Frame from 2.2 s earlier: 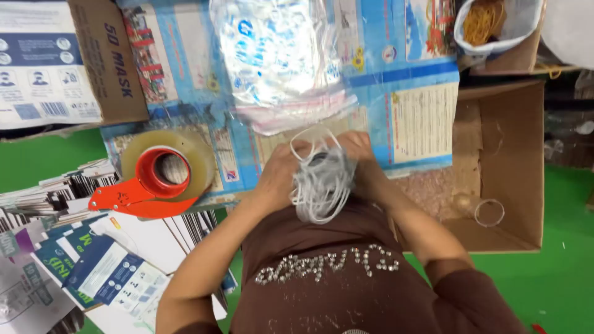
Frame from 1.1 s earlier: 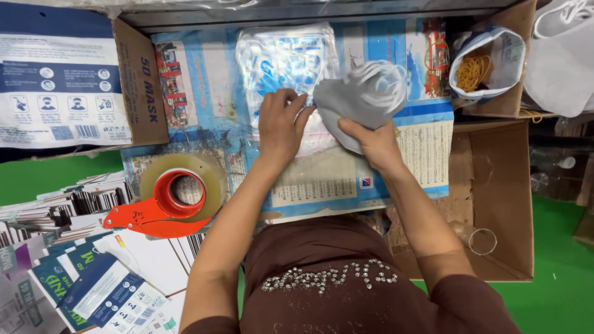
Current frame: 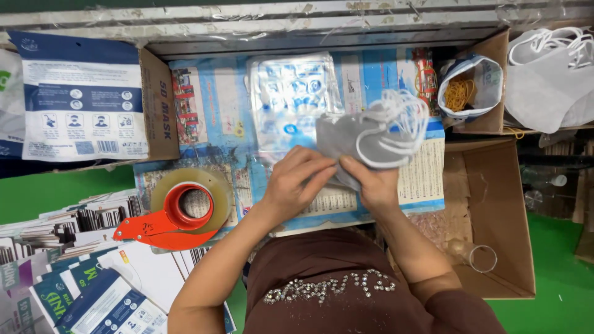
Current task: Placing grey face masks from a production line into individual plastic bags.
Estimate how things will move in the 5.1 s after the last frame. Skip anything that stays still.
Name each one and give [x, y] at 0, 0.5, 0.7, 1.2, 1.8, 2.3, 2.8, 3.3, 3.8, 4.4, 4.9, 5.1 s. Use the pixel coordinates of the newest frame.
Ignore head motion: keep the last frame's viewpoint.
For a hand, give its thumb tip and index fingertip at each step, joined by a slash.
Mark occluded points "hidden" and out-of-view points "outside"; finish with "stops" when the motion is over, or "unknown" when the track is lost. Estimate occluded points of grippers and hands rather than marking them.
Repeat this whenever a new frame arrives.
stack of grey face masks: [367, 141] [346, 194] [341, 193] [339, 197] [327, 205] [335, 202] [321, 203] [318, 167] [301, 184] [292, 203] stops
clear plastic bag: [302, 153] [339, 188] [343, 190] [337, 190] [329, 200] [338, 196] [324, 194] [310, 158] [304, 175] [296, 195] stops
left hand: [333, 173]/[330, 159] [354, 209]/[362, 184] [349, 200]/[348, 171] [323, 204]/[325, 182] [327, 210]/[332, 185] [341, 212]/[345, 192] [300, 176]/[300, 169] [286, 163]/[290, 161] [288, 174]/[283, 157] [292, 163]/[300, 150] [290, 166]/[297, 151] [282, 169]/[291, 160]
right hand: [346, 163]/[349, 142] [340, 211]/[334, 189] [349, 199]/[344, 189] [354, 200]/[344, 186] [343, 202]/[332, 191] [337, 187]/[349, 157] [362, 175]/[360, 168] [360, 183]/[373, 138] [357, 173]/[361, 147] [314, 193]/[305, 176] [306, 184]/[304, 173] [317, 179]/[312, 173]

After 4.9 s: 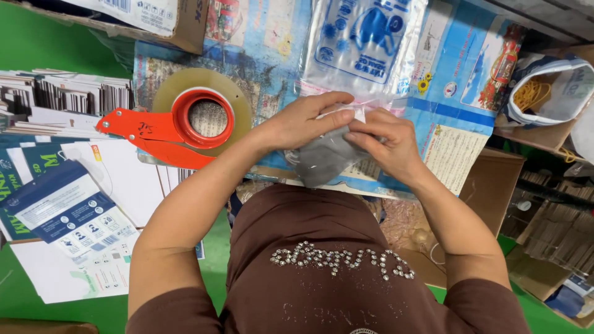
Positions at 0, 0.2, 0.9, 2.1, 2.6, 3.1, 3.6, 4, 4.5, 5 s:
stack of grey face masks: [327, 154] [329, 151] [336, 147] [363, 166] [394, 181] [375, 216] outside hidden hidden hidden
clear plastic bag: [329, 147] [331, 146] [339, 139] [365, 155] [398, 172] [376, 213] outside hidden hidden hidden
stack of grey face masks: hidden hidden hidden hidden hidden hidden outside outside outside [348, 157]
left hand: [348, 113]/[350, 99] [336, 114]/[338, 107] [330, 122]/[330, 119] [354, 138]/[360, 91] [390, 142]/[403, 133] [318, 165]/[328, 173] outside outside [246, 37]/outside [333, 168]/[340, 131]
right hand: [349, 139]/[350, 126] [362, 137]/[357, 129] [368, 143]/[376, 106] [463, 107]/[476, 97] [467, 211]/[472, 201] [433, 181]/[423, 182] outside outside outside [346, 164]/[367, 120]

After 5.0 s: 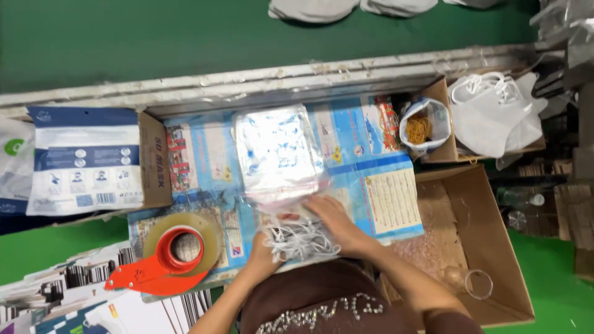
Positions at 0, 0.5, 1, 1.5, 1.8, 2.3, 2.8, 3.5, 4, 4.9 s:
stack of grey face masks: [299, 238] [319, 227] [314, 252] [326, 268] [337, 231] [338, 184] [349, 206] [357, 215] [357, 225] [350, 221]
clear plastic bag: hidden hidden hidden hidden [275, 153] [273, 161] [286, 176] [299, 228] [299, 231] [297, 221]
left hand: [299, 250]/[293, 218] [293, 267]/[296, 235] [307, 258]/[307, 226] [312, 266]/[328, 249] [297, 224]/[301, 212] [284, 170]/[280, 171] [306, 183]/[302, 184] [313, 223]/[304, 197] [305, 235]/[299, 225] [303, 233]/[305, 205]
right hand: [309, 242]/[307, 202] [329, 263]/[327, 234] [317, 249]/[313, 222] [322, 238]/[316, 212] [317, 240]/[311, 225] [323, 198]/[324, 177] [337, 226]/[332, 210] [332, 239]/[337, 208] [341, 243]/[344, 219] [343, 252]/[346, 231]

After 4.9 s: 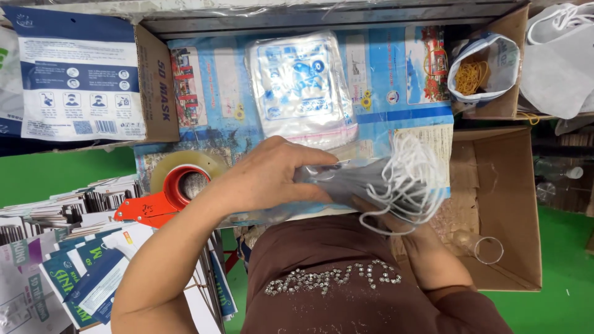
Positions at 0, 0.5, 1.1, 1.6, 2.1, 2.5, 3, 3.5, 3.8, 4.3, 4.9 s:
stack of grey face masks: [376, 184] [363, 183] [382, 194] [347, 194] [338, 193] [332, 189] [324, 186] [347, 192] [329, 199] [316, 207] [322, 206]
clear plastic bag: [320, 186] [332, 189] [330, 197] [336, 197] [336, 195] [333, 186] [332, 180] [347, 179] [330, 187] [316, 196] [320, 196]
left hand: [325, 198]/[331, 165] [335, 210]/[346, 167] [333, 217]/[339, 187] [339, 212]/[353, 176] [340, 203]/[343, 181] [322, 184]/[329, 169] [323, 170]/[316, 162] [330, 181]/[324, 180] [330, 178]/[327, 173] [319, 178]/[321, 171] [314, 178]/[310, 139]
right hand: [363, 214]/[369, 193] [363, 199]/[372, 170] [336, 206]/[340, 180] [343, 206]/[339, 192] [353, 201]/[346, 190] [348, 176]/[355, 166] [409, 146]/[419, 136] [416, 140]/[408, 140] [341, 188]/[350, 161] [321, 187]/[317, 163] [322, 147]/[321, 132]

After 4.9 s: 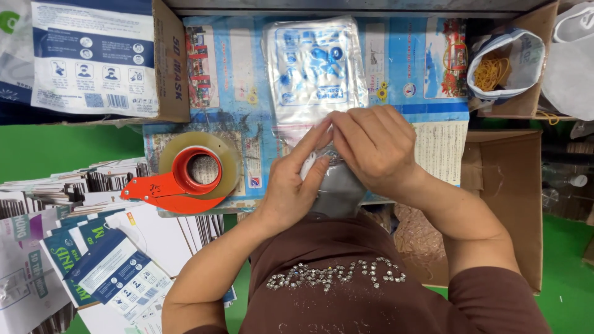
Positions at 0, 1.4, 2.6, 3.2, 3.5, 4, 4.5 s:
stack of grey face masks: [334, 187] [347, 221] outside hidden hidden hidden hidden
clear plastic bag: [334, 176] [346, 217] outside hidden hidden hidden hidden
stack of grey face masks: hidden hidden outside [281, 139] [326, 180] [345, 154] [326, 188]
left hand: [327, 159]/[326, 118] [301, 188]/[314, 191] [179, 132]/[177, 108] [290, 155]/[286, 137] [329, 194]/[329, 157] [316, 180]/[327, 158] [329, 192]/[335, 159]
right hand: [338, 127]/[338, 111] [394, 179]/[387, 185] outside [320, 154]/[310, 120] [332, 195]/[345, 153] [352, 189]/[361, 158] [338, 181]/[340, 157]

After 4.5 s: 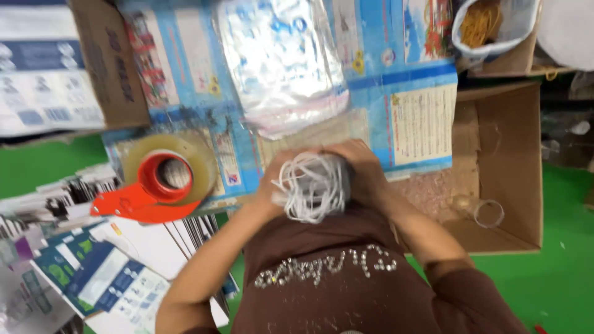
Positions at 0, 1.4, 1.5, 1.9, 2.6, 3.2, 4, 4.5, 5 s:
stack of grey face masks: [316, 186] [369, 136] [366, 132] [362, 114] [336, 172] [340, 165] [318, 201] [339, 181] [342, 207]
clear plastic bag: [283, 65] [280, 78] [282, 89] [284, 129] [333, 164] [338, 159] [316, 184] [339, 167] [340, 192]
left hand: [318, 188]/[320, 155] [298, 92]/[291, 94] [301, 103]/[294, 103] [317, 147]/[315, 140] [335, 199]/[337, 145] [324, 166]/[314, 154] [312, 193]/[298, 119] [328, 166]/[330, 122] [330, 176]/[331, 121]
right hand: [327, 176]/[326, 150] [353, 163]/[349, 147] [347, 153]/[344, 133] [338, 140]/[344, 118] [340, 183]/[330, 164] [364, 147]/[366, 141] [318, 126]/[314, 110] [450, 155]/[459, 152] [346, 136]/[349, 121]

